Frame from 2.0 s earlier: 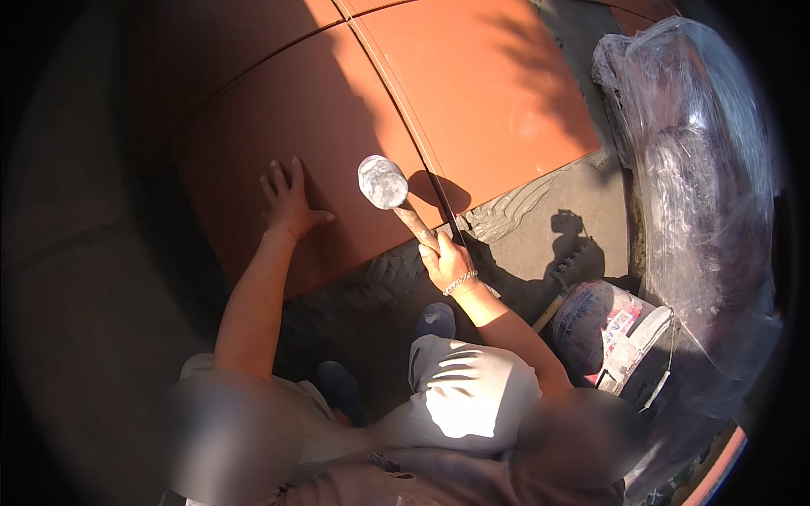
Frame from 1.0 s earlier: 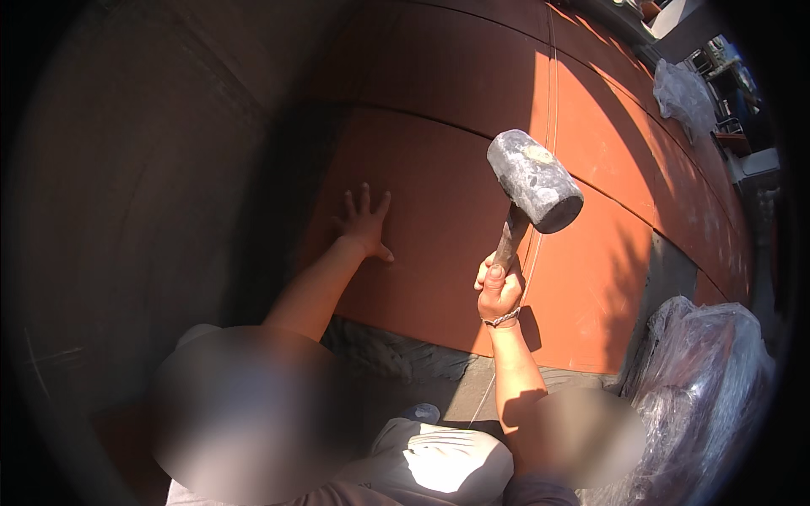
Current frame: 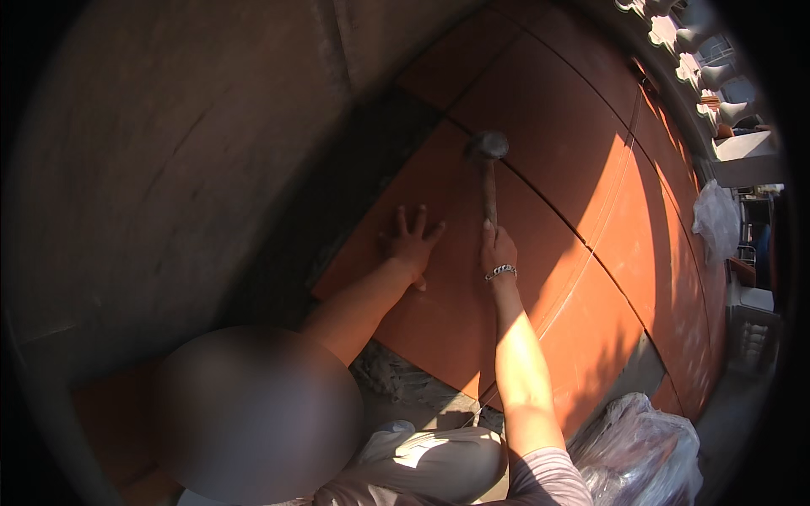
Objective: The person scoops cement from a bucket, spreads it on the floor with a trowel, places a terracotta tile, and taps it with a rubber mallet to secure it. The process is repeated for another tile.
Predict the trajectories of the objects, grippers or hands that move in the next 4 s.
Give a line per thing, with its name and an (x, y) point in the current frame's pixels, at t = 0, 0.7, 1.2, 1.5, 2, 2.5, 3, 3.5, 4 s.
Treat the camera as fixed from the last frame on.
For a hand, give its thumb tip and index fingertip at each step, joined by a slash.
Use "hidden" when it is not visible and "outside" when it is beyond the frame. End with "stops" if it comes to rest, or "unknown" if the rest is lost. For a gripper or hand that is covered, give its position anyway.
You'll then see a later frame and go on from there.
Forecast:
rubber mallet with wooden handle: (489, 170) (485, 188) (506, 186) (504, 201) (494, 234) (468, 241) (468, 283) (431, 318) (433, 305)
left hand: (420, 287)/(441, 222) (413, 239)/(442, 181) (415, 243)/(445, 185) (412, 242)/(443, 183) (407, 239)/(440, 179) (410, 241)/(440, 181) (418, 235)/(439, 174) (420, 232)/(438, 175) (382, 259)/(412, 199)
right hand: (484, 223)/(486, 238) (477, 233)/(478, 249) (482, 239)/(480, 254) (480, 254)/(477, 268) (474, 278)/(471, 293) (449, 287)/(451, 299) (437, 323)/(436, 330) (414, 354)/(419, 362) (413, 359)/(417, 367)

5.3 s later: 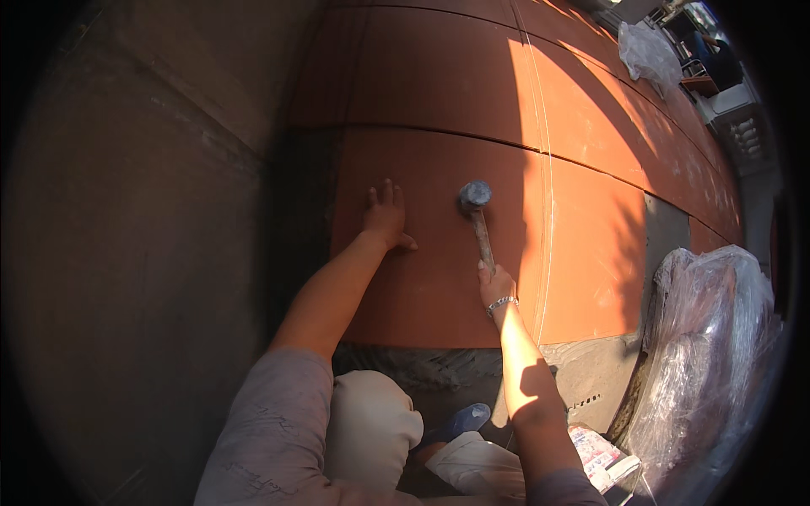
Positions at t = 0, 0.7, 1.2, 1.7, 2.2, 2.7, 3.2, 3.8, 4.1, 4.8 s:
rubber mallet with wooden handle: (477, 214) (393, 159) (396, 173) (389, 189) (391, 205) (417, 258) (408, 301) (410, 247) (407, 220) (398, 244)
left hand: (407, 247)/(392, 184) (353, 291)/(345, 233) unknown
right hand: (482, 260)/(489, 274) (406, 214)/(420, 226) (403, 222)/(419, 235) (403, 242)/(417, 251) (413, 258)/(427, 266) (438, 304)/(453, 305) (438, 339)/(453, 334) (422, 299)/(435, 299) (419, 274)/(435, 280) (420, 306)/(432, 314)

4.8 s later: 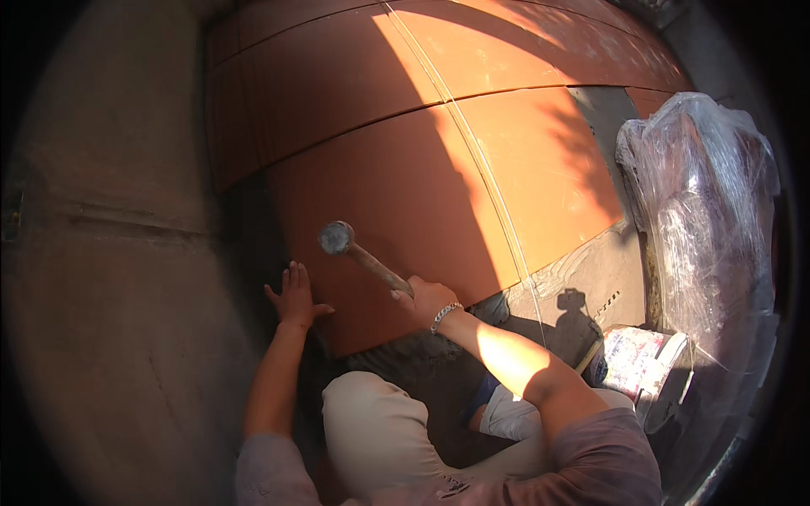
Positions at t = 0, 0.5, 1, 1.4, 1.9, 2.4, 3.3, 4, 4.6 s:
rubber mallet with wooden handle: (353, 250) (389, 258) (431, 275) (468, 267) (476, 282) (480, 265) (484, 285) (483, 254) (418, 203)
left hand: (330, 313)/(298, 266) (322, 312)/(292, 264) (318, 311)/(291, 263) (319, 311)/(290, 262) (316, 310)/(288, 262) (415, 287)/(405, 224) (422, 288)/(416, 224) (428, 291)/(418, 229) (346, 319)/(311, 272)
right hand: (398, 295)/(415, 296) (426, 308)/(440, 307) (463, 318)/(475, 320) (485, 318)/(494, 325) (493, 325)/(500, 329) (495, 313)/(502, 320) (500, 323)/(507, 329) (494, 297)/(502, 303) (441, 259)/(453, 261)

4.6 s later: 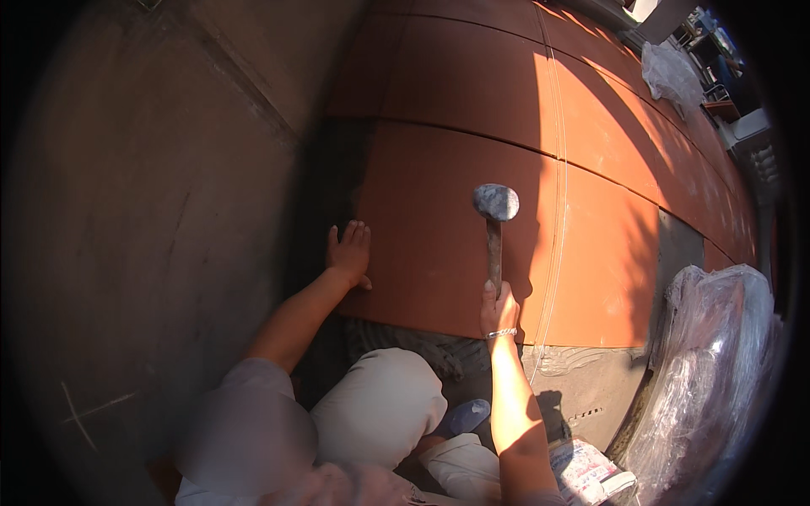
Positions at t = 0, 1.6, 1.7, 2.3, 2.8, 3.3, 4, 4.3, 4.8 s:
rubber mallet with wooden handle: (494, 225) (386, 209) (386, 204) (397, 197) (403, 204) (403, 220) (396, 240) (419, 244) (461, 263)
right hand: (485, 282)/(492, 292) (407, 247)/(422, 255) (408, 247)/(422, 255) (418, 248)/(432, 258) (423, 254)/(437, 259) (421, 262)/(438, 269) (418, 288)/(430, 296) (435, 292)/(449, 300) (489, 312)/(498, 316)

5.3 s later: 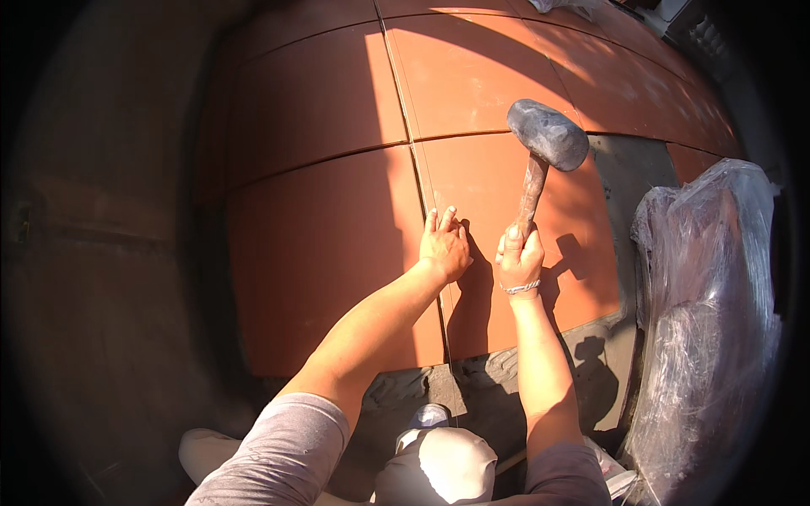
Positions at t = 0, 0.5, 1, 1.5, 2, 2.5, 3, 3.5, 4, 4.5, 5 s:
rubber mallet with wooden handle: (539, 162) (499, 182) (499, 174) (455, 85) (461, 84) (469, 74) (472, 102) (467, 119) (465, 117) (486, 162) (554, 262)
left hand: (466, 259)/(456, 225) (459, 213)/(449, 188) (444, 168)/(421, 138) (445, 161)/(424, 144) (438, 155)/(429, 153) (441, 159)/(423, 144) (431, 151)/(422, 147) (404, 167)/(389, 140) (317, 267)/(276, 245) (318, 265)/(276, 242) unknown
right hand: (505, 227)/(506, 241) (502, 231)/(513, 245) (505, 218)/(512, 237) (463, 137)/(474, 153) (465, 128)/(474, 144) (466, 132)/(474, 147) (474, 155)/(487, 172) (475, 160)/(486, 173) (472, 157)/(484, 170) (495, 222)/(502, 239) (542, 318)/(549, 326)

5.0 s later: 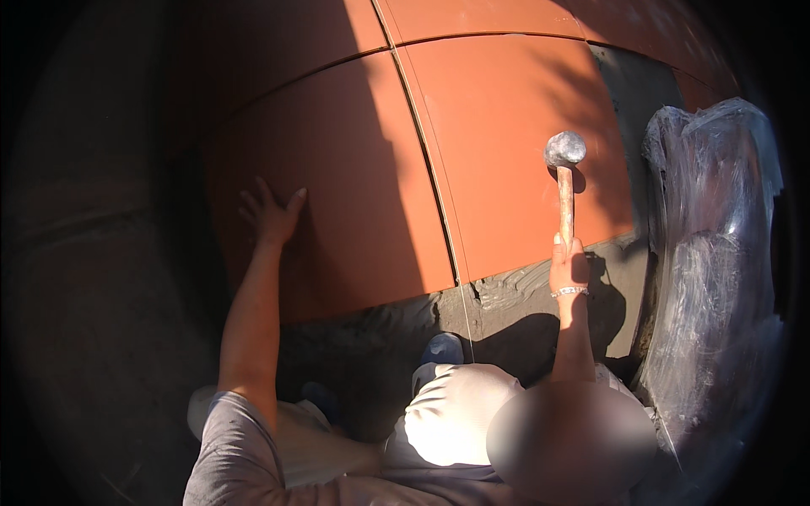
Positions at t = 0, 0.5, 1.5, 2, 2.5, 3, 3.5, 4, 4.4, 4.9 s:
rubber mallet with wooden handle: (564, 173) (550, 181) (399, 244) (398, 217) (278, 163) (254, 133) (246, 172) (241, 150) (241, 158) (271, 202)
right hand: (556, 234)/(562, 244) (542, 242)/(544, 256) (479, 251)/(485, 245) (448, 258)/(464, 245) (313, 191)/(337, 186) (296, 185)/(317, 182) (287, 201)/(310, 190) (276, 179)/(302, 170) (281, 190)/(309, 180) (310, 227)/(338, 219)

